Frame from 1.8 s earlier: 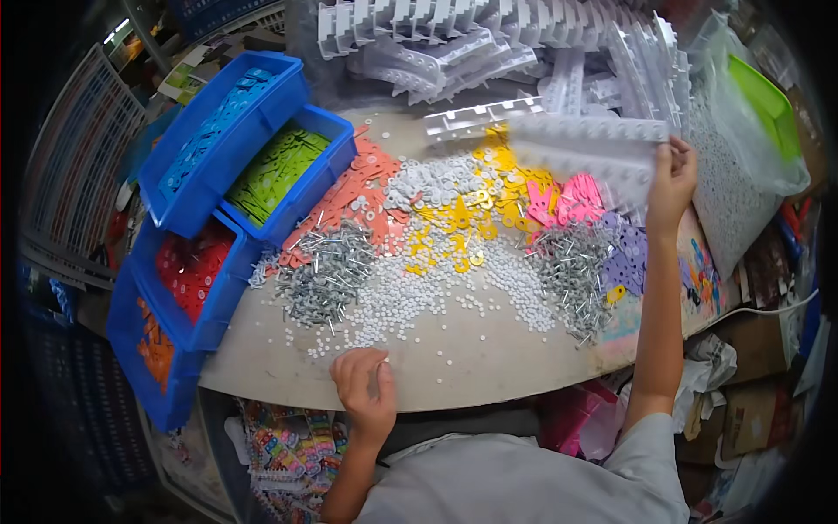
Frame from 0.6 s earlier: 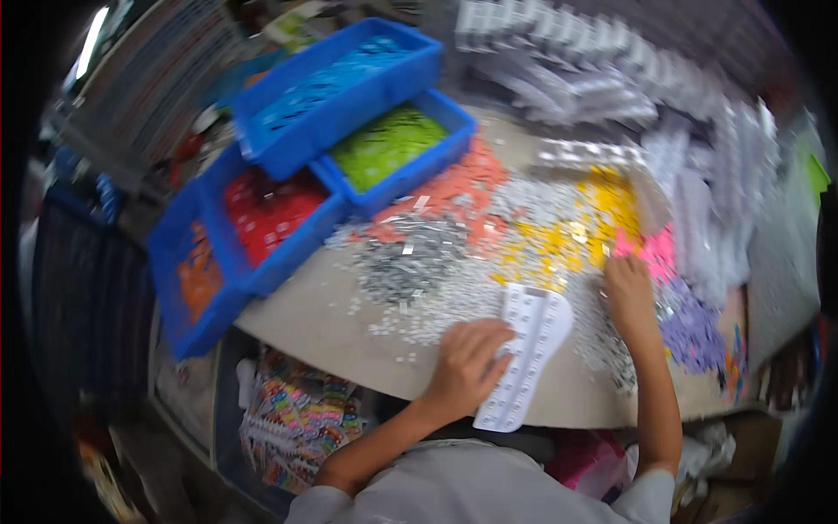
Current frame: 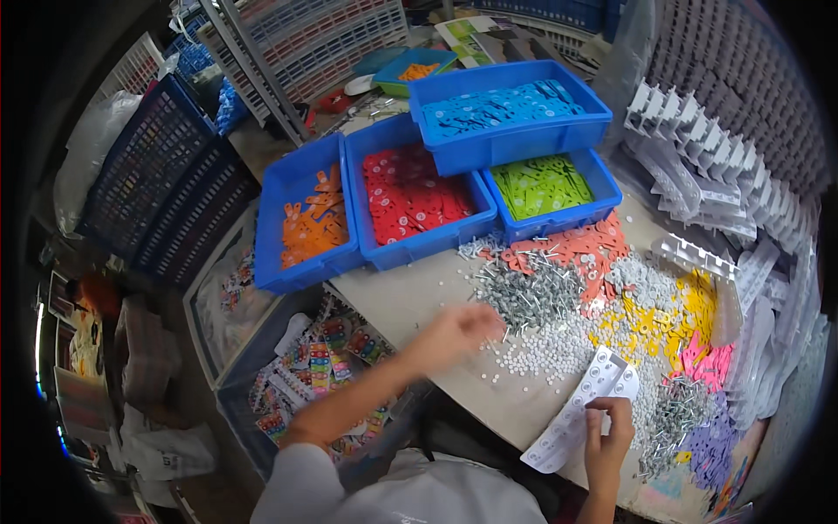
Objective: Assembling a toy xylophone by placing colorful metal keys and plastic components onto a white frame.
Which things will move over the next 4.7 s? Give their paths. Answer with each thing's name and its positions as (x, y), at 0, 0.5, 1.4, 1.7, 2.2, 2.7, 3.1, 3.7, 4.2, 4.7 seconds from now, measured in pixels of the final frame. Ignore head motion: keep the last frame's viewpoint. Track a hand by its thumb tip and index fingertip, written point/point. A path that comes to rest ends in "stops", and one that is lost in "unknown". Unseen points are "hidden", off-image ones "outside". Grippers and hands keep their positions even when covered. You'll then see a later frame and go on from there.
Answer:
left hand: (498, 331)/(499, 328) (411, 158)/(408, 147) (481, 297)/(481, 295) (492, 323)/(498, 314) (581, 348)/(587, 339) (602, 374)/(603, 367) (596, 379)/(600, 374) (520, 320)/(520, 314) (461, 287)/(455, 285) (537, 359)/(538, 351)
right hand: (594, 409)/(596, 410) (618, 425)/(617, 428) (710, 376)/(712, 369) (709, 371)/(711, 368) (652, 381)/(652, 373) (612, 375)/(620, 366) (680, 367)/(684, 355) (715, 366)/(718, 363) (619, 396)/(623, 391) (599, 398)/(603, 394)

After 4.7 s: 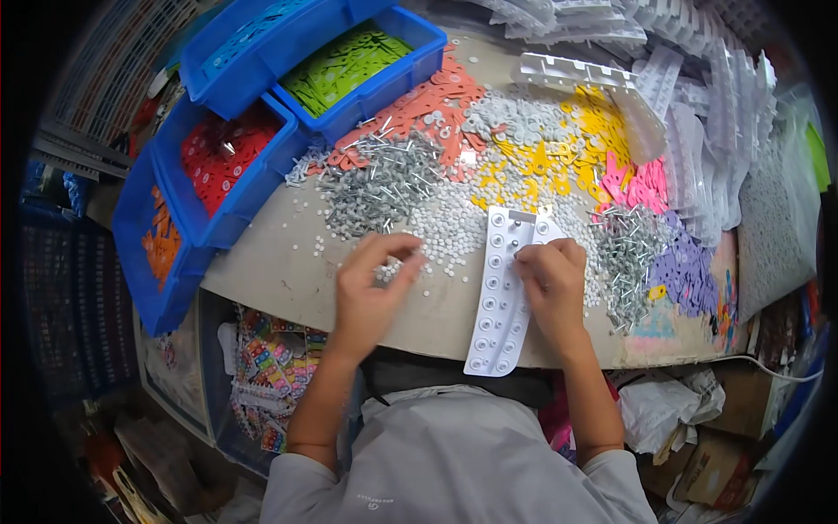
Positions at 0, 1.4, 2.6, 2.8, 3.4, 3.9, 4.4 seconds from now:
left hand: (417, 258)/(414, 249) (370, 242)/(359, 253) (495, 321)/(492, 311) (496, 324)/(496, 315) (397, 253)/(396, 252) (351, 236)/(359, 226) (414, 289)/(412, 277)
right hand: (523, 267)/(525, 261) (600, 267)/(603, 257) (513, 312)/(512, 304) (515, 313)/(513, 303) (533, 306)/(531, 297) (623, 335)/(622, 327) (578, 330)/(576, 322)

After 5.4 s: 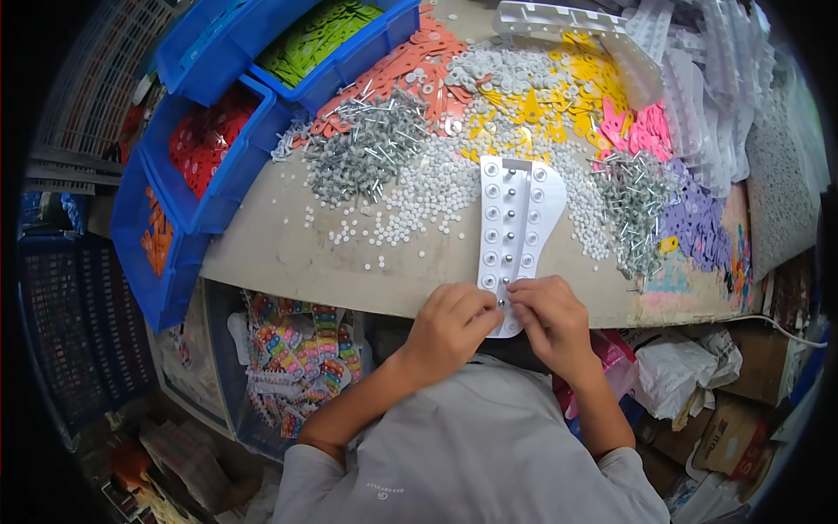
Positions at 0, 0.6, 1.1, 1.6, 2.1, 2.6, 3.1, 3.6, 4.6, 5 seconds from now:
left hand: (493, 326)/(494, 316) (454, 162)/(459, 149) (482, 113)/(481, 109) (454, 136)/(452, 124) (495, 179)/(493, 172) (497, 181)/(491, 174) (491, 162)/(486, 156) (439, 132)/(433, 126) (500, 201)/(496, 193) (495, 193)/(490, 186)
right hand: (520, 307)/(516, 297) (579, 190)/(578, 181) (536, 114)/(532, 107) (523, 97)/(523, 89) (548, 181)/(550, 176) (547, 184)/(550, 180) (551, 187)/(553, 182) (541, 109)/(543, 98) (544, 204)/(544, 199) (545, 204)/(546, 199)

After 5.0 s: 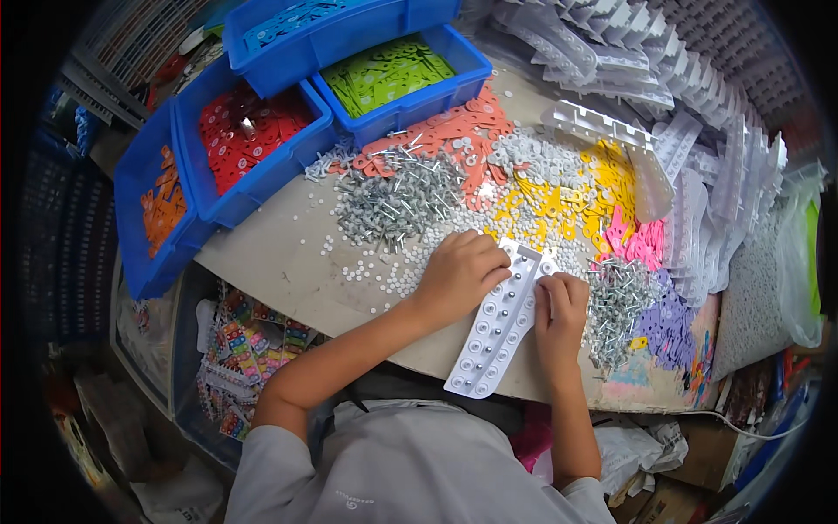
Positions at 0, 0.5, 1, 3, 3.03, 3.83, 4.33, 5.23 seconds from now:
left hand: (503, 270)/(500, 263) (502, 270)/(504, 263) (470, 162)/(469, 158) (495, 296)/(489, 290) (494, 296)/(489, 290) (456, 142)/(452, 139) (461, 143)/(459, 139) (491, 314)/(491, 306)
right hand: (543, 289)/(546, 286) (545, 295)/(549, 290) (586, 249)/(589, 244) (584, 241)/(586, 235) (589, 228)/(590, 222) (580, 253)/(581, 247) (538, 320)/(538, 315) (525, 324)/(530, 321)

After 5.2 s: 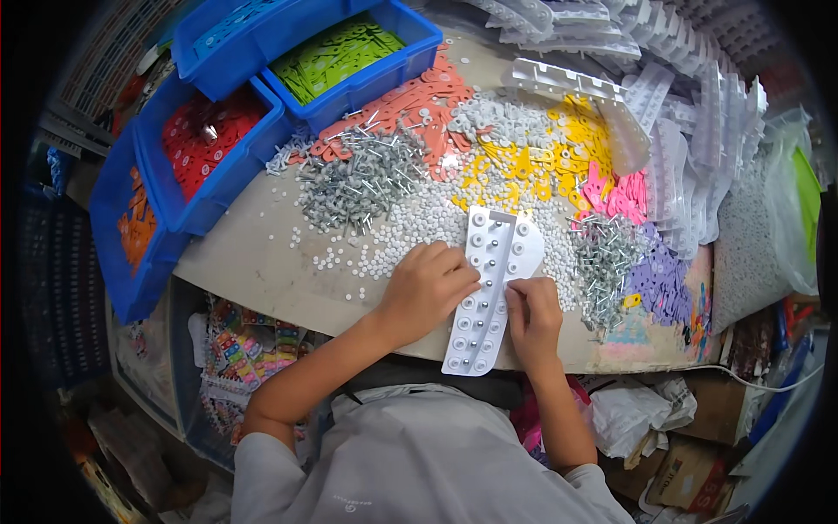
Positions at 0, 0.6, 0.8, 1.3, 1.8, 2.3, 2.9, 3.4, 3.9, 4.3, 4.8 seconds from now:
left hand: (471, 286)/(471, 277) (445, 254)/(444, 250) (449, 247)/(447, 237) (424, 107)/(427, 101) (454, 195)/(453, 181) (471, 304)/(470, 296) (443, 191)/(445, 178) (428, 120)/(428, 116) (442, 258)/(444, 248) (428, 310)/(430, 302) (444, 320)/(445, 313)
right hand: (510, 293)/(514, 289) (575, 155)/(576, 152) (569, 150)/(573, 149) (543, 249)/(542, 244) (520, 312)/(521, 306) (505, 308)/(509, 303) (506, 307)/(510, 302) (523, 282)/(525, 273) (456, 131)/(447, 119) (447, 132)/(446, 126) (444, 140)/(441, 132)

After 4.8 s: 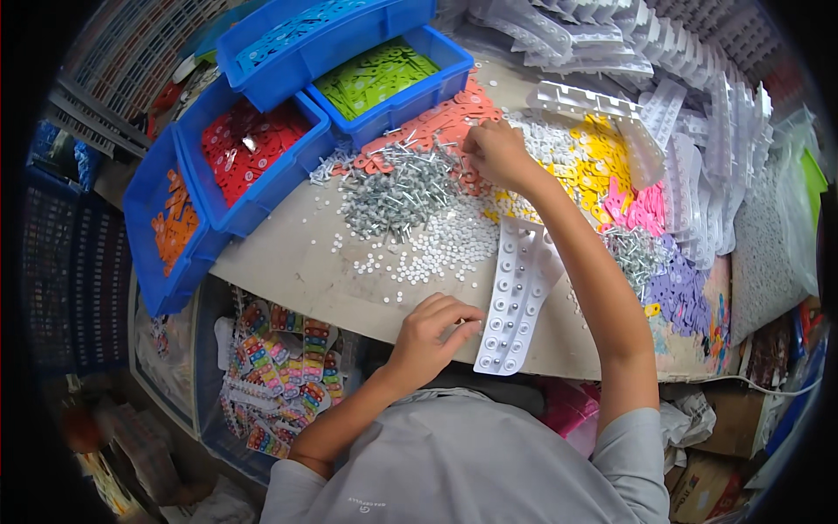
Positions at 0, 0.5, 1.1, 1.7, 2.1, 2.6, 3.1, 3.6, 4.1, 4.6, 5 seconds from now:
left hand: (475, 325)/(476, 317) (464, 320)/(465, 314) (497, 329)/(495, 323) (488, 294)/(487, 284) (451, 130)/(455, 129) (443, 130)/(446, 133) (484, 129)/(484, 123) (491, 153)/(491, 148) (492, 351)/(494, 344) (488, 349)/(488, 339) (498, 242)/(488, 239)
right hand: (475, 159)/(472, 151) (502, 158)/(504, 153) (530, 335)/(533, 328) (527, 334)/(530, 327) (561, 260)/(562, 255) (485, 161)/(482, 153) (540, 192)/(545, 187) (561, 288)/(565, 283) (523, 354)/(524, 347) (516, 355)/(520, 346) (531, 348)/(532, 342)

